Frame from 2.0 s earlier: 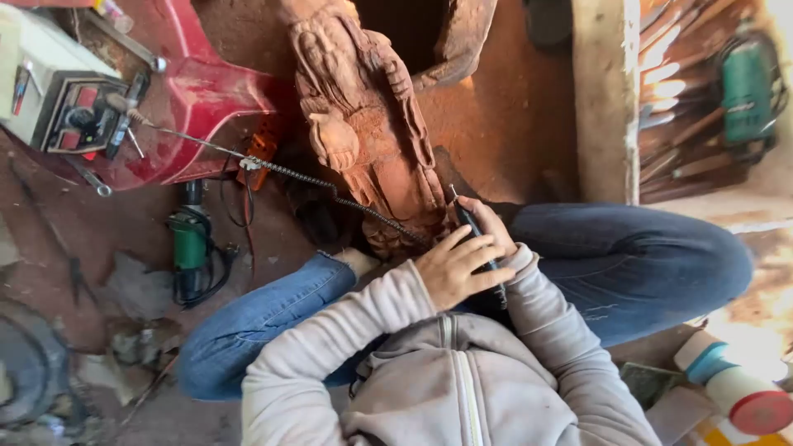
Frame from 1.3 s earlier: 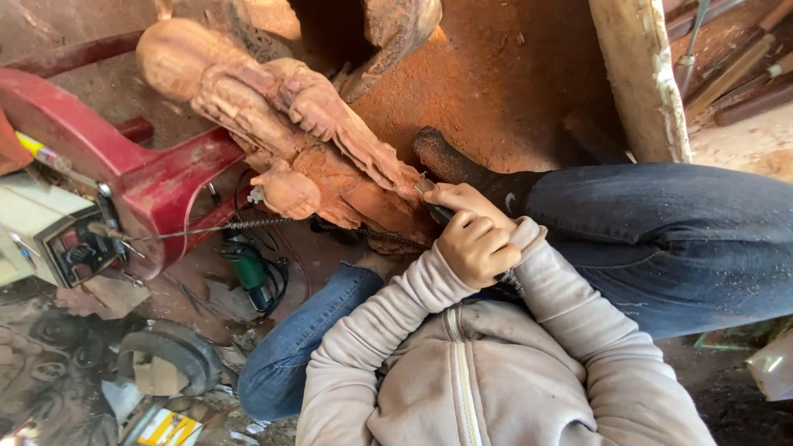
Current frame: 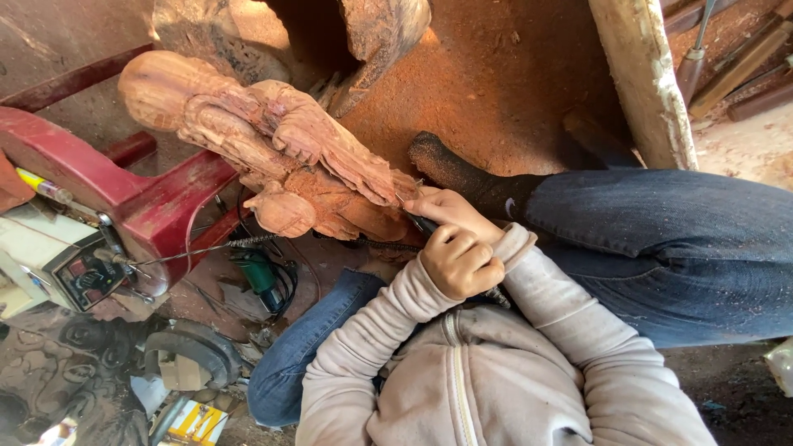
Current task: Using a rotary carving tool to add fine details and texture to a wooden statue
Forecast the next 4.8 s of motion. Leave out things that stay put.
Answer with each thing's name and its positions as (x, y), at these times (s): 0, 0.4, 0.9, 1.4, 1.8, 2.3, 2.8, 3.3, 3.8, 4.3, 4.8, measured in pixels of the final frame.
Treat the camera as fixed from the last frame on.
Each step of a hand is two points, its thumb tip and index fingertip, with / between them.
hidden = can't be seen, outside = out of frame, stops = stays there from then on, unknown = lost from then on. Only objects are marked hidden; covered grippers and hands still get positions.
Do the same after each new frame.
black rotary carving handpiece: (452, 247) (451, 256) (460, 254) (463, 262) (486, 252) (491, 241) (491, 236) stops
left hand: (495, 250)/(487, 267) (500, 263)/(490, 277) (504, 265)/(495, 275) (511, 283)/(502, 290) (529, 273)/(520, 282) (526, 279)/(513, 284) (522, 283)/(514, 281) (525, 282)/(514, 278) (519, 284)/(513, 281) stops
right hand: (411, 204)/(426, 227) (409, 213)/(422, 233) (422, 208)/(434, 230) (426, 218)/(442, 234) (455, 198)/(459, 218) (474, 184)/(477, 200) (477, 185)/(480, 200) (468, 189)/(490, 205) (470, 187)/(490, 206) (467, 186)/(488, 205) (478, 184)/(490, 205)

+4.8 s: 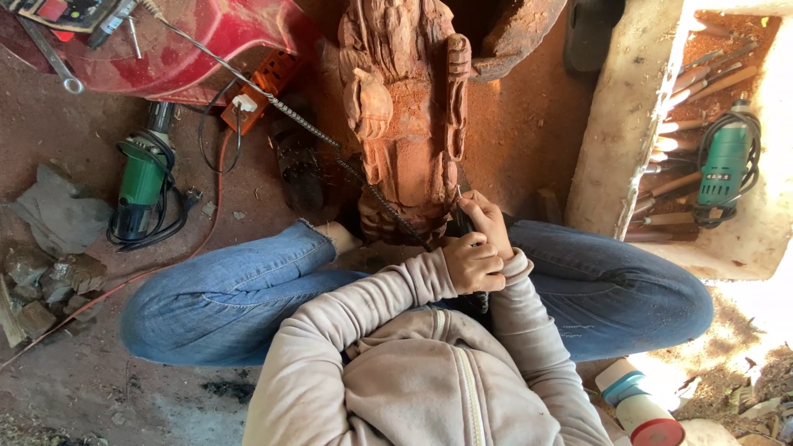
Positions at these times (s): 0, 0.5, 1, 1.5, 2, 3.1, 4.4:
black rotary carving handpiece: (470, 242) (468, 243) (470, 243) (495, 240) (497, 237) (454, 236) (450, 221)
left hand: (511, 279)/(496, 279) (511, 275)/(495, 279) (511, 282)/(497, 280) (524, 279)/(521, 279) (521, 278)/(518, 275) (450, 225)/(464, 206) (446, 225)/(442, 196)
right hand: (460, 205)/(457, 226) (459, 204)/(454, 223) (463, 202)/(456, 216) (492, 197)/(484, 209) (493, 192)/(485, 203) (484, 176)/(475, 184) (451, 187)/(452, 209)

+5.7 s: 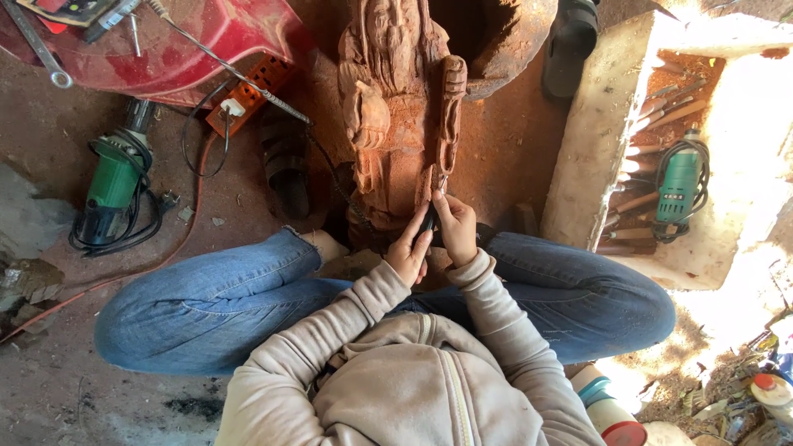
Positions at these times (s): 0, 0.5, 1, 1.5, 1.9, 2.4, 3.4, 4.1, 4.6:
left hand: (429, 232)/(426, 205) (424, 234)/(418, 207) (423, 236)/(417, 209) (421, 239)/(416, 214) (420, 239)/(416, 215) (420, 240)/(416, 212) (422, 242)/(420, 212) (423, 245)/(421, 218) (421, 246)/(416, 219)
right hand: (436, 192)/(433, 217) (429, 194)/(429, 217) (426, 199)/(428, 222) (424, 203)/(427, 225) stops

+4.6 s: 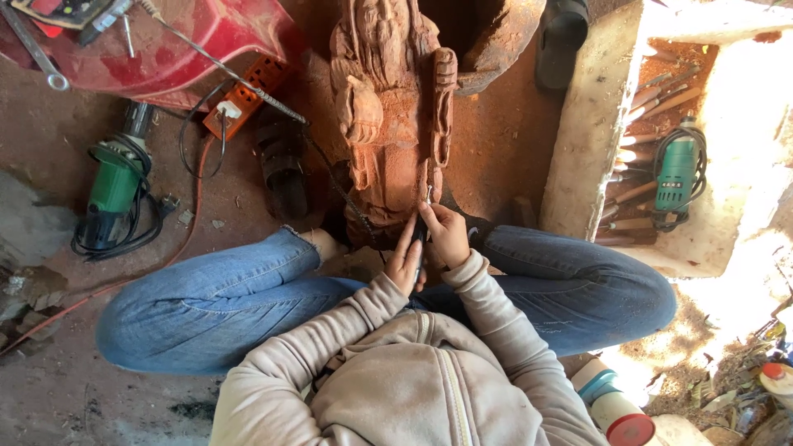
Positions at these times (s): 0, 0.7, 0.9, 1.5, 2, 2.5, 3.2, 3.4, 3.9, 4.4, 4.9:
black rotary carving handpiece: (420, 235) (450, 232) stops
left hand: (419, 243)/(414, 216) (461, 237)/(435, 199) (460, 231)/(435, 198) (459, 245)/(439, 206) (456, 239)/(432, 206) (457, 245)/(440, 206) (457, 233)/(433, 199) (459, 233)/(434, 199) (456, 233)/(433, 200) (457, 231)/(432, 198) (455, 243)/(434, 208)
right hand: (421, 204)/(422, 224) (439, 181)/(443, 206) (438, 181)/(443, 205) (441, 188)/(441, 207) (443, 190)/(439, 206) (444, 185)/(443, 203) (443, 184)/(445, 204) (444, 183)/(447, 205) (441, 181)/(447, 205) (442, 180)/(449, 205) (444, 187)/(445, 209)

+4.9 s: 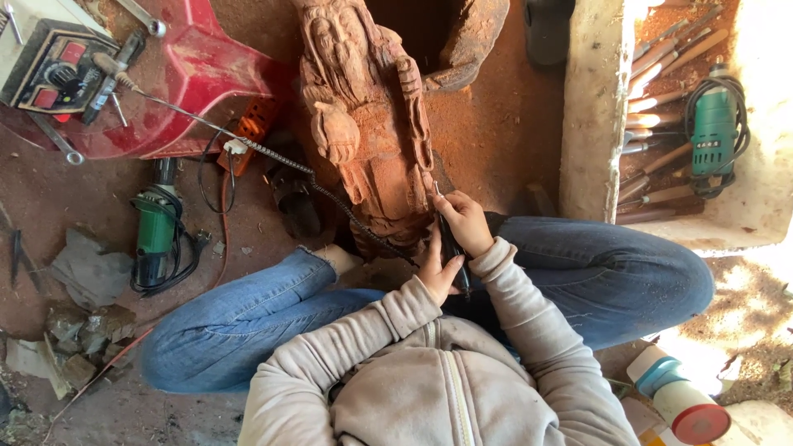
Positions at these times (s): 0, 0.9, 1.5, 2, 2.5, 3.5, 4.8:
left hand: (460, 248)/(437, 216) (471, 253)/(444, 218) (470, 254)/(443, 219) (471, 257)/(447, 225) (476, 256)/(456, 227) (475, 253)/(451, 217) (471, 247)/(443, 210)

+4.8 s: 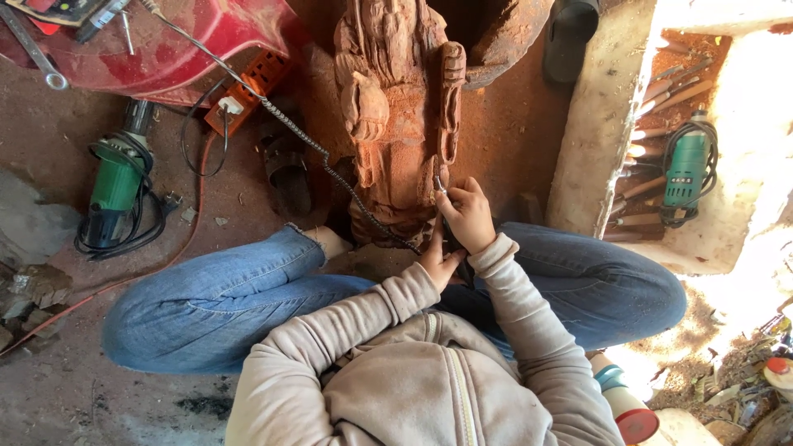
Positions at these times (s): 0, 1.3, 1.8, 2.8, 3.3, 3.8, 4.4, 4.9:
black rotary carving handpiece: (451, 235) (452, 238) (451, 233) (429, 247) (412, 251) (414, 251) (424, 254) (426, 255)
left hand: (468, 245)/(443, 206) (470, 255)/(447, 217) (469, 242)/(445, 204) (436, 262)/(433, 225) (411, 264)/(407, 234) (412, 263)/(406, 237) (425, 267)/(416, 236) (428, 268)/(415, 233)
right hand: (437, 194)/(448, 208) (438, 197)/(449, 213) (438, 193)/(447, 208) (442, 214)/(436, 224) (421, 220)/(418, 229) (426, 216)/(423, 228) (432, 216)/(426, 226) (433, 215)/(429, 225)

